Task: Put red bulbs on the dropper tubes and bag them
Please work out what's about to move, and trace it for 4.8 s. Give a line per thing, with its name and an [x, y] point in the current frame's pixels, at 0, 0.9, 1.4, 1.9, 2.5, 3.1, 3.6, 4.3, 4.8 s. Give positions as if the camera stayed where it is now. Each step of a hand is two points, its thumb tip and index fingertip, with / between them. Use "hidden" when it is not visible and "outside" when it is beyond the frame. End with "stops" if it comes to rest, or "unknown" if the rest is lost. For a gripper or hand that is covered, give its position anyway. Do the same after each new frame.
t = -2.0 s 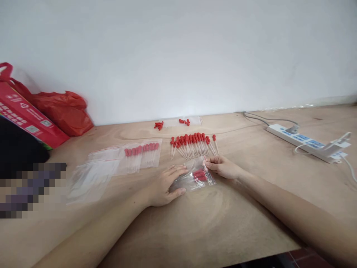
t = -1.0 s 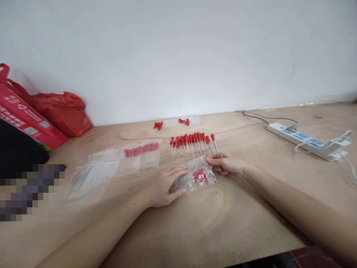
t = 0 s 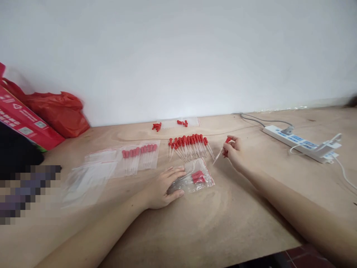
dropper with red bulb: [221, 150] [195, 171] hidden hidden hidden hidden hidden hidden hidden
dropper with red bulb: [209, 147] [209, 147] [209, 147] [210, 144] [218, 154] [199, 168] [192, 171] hidden hidden
left hand: [183, 192]/[188, 174] [182, 192]/[186, 170] [181, 189]/[188, 177] [181, 193]/[189, 179] [181, 188]/[191, 180] [182, 189]/[189, 173] [181, 189]/[191, 175] [182, 188]/[190, 176] [191, 180]/[194, 169]
right hand: [223, 144]/[227, 137] [199, 169]/[200, 169] [209, 146]/[211, 145] [205, 143]/[207, 140] [216, 152]/[223, 147] [204, 164]/[207, 160] [198, 165]/[196, 168] [203, 177]/[198, 170] [202, 177]/[206, 182]

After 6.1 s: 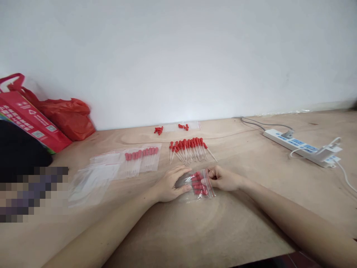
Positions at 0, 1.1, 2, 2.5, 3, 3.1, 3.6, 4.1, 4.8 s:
clear zip bag: [194, 186] [187, 190] [140, 158] stops
clear zip bag: hidden hidden hidden [87, 181] [78, 174] [94, 167] [185, 181] [187, 181] [191, 182]
left hand: [191, 188]/[193, 171] [193, 192]/[189, 177] [145, 151]/[137, 144] [101, 178]/[81, 180] [77, 174]/[84, 172] [95, 173]/[101, 167] [189, 194]/[191, 177] [189, 195]/[190, 178] [180, 196]/[184, 178]
right hand: [202, 186]/[217, 190] [200, 176]/[202, 163] [202, 170]/[203, 160] [201, 171]/[202, 163] [202, 171]/[202, 163] [202, 171]/[202, 163] [205, 178]/[203, 179] [205, 181]/[202, 183] [214, 194]/[206, 191]

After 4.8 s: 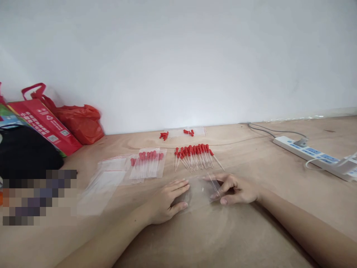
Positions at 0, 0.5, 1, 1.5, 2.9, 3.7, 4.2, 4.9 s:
dropper with red bulb: [216, 159] [215, 157] [231, 165] [211, 181] [199, 189] [199, 189] hidden hidden
dropper with red bulb: hidden hidden [210, 154] [210, 154] [212, 153] [222, 168] [205, 185] [198, 188]
right hand: [223, 206]/[214, 202] [214, 156]/[218, 148] [230, 161]/[237, 149] [220, 170]/[217, 167] [208, 149]/[212, 151] [223, 163]/[225, 157] [212, 183]/[215, 179] [215, 165]/[213, 162]

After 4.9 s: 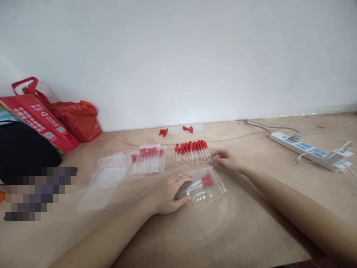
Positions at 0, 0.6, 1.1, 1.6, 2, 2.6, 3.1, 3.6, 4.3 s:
dropper with red bulb: [208, 151] [207, 149] [225, 159] [220, 167] [205, 178] [199, 180] [199, 180] [199, 180] hidden
dropper with red bulb: hidden hidden hidden hidden hidden [207, 151] [206, 149] [232, 157] [207, 172]
right hand: [214, 160]/[212, 156] [200, 140]/[202, 141] [232, 145]/[233, 149] [228, 155]/[229, 158] [215, 172]/[216, 169] [214, 160]/[216, 158] [202, 143]/[203, 143] [232, 141]/[234, 143] [217, 165]/[219, 165]

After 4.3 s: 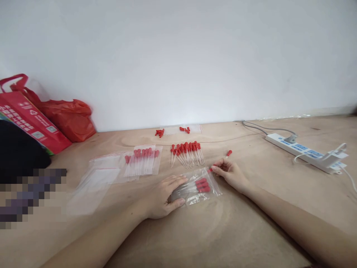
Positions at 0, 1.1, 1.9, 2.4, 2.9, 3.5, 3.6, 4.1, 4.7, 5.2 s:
clear zip bag: [197, 188] [197, 188] [197, 188] [197, 187] [196, 186] [194, 186] [194, 186] [195, 186] [195, 186] [189, 193]
dropper with red bulb: [202, 175] [194, 181] [194, 181] hidden hidden hidden hidden hidden hidden hidden
dropper with red bulb: [226, 156] [232, 169] [213, 169] [201, 173] [193, 177] hidden hidden hidden hidden hidden
left hand: [183, 202]/[188, 180] [183, 201]/[190, 182] [182, 201]/[188, 181] [183, 200]/[188, 179] [182, 200]/[188, 179] [182, 200]/[188, 180] [183, 200]/[188, 180] [182, 199]/[191, 182] [187, 185]/[188, 174] [197, 190]/[192, 174]
right hand: [212, 167]/[215, 167] [230, 161]/[234, 158] [219, 163]/[223, 160] [212, 166]/[215, 162] [203, 169]/[205, 171] [203, 172]/[200, 175] [204, 169]/[201, 175] [204, 175]/[201, 173] [203, 177]/[206, 171] [201, 180]/[204, 179]

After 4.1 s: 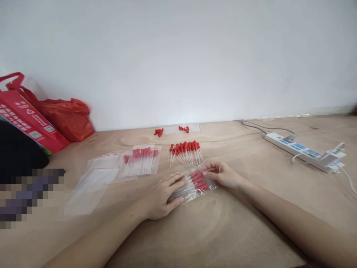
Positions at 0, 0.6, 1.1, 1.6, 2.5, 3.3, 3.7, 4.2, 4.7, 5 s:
clear zip bag: [194, 185] [194, 186] [188, 192] [145, 167] [136, 159] stops
clear zip bag: [91, 191] [91, 191] [91, 191] [91, 191] [92, 183] [190, 187] [190, 187] [189, 187] [191, 187] [196, 187]
left hand: [181, 199]/[189, 182] [185, 185]/[187, 174] [196, 190]/[191, 174] [155, 159]/[150, 151] [92, 182]/[93, 181] [190, 187]/[193, 177] unknown
right hand: [203, 175]/[200, 172] [202, 177]/[205, 171] [200, 179]/[203, 179] [199, 178]/[202, 179] [201, 180]/[203, 180] [207, 181]/[206, 183] [207, 180]/[206, 181] [210, 192]/[202, 189] [213, 213]/[198, 200] [216, 198]/[206, 194]

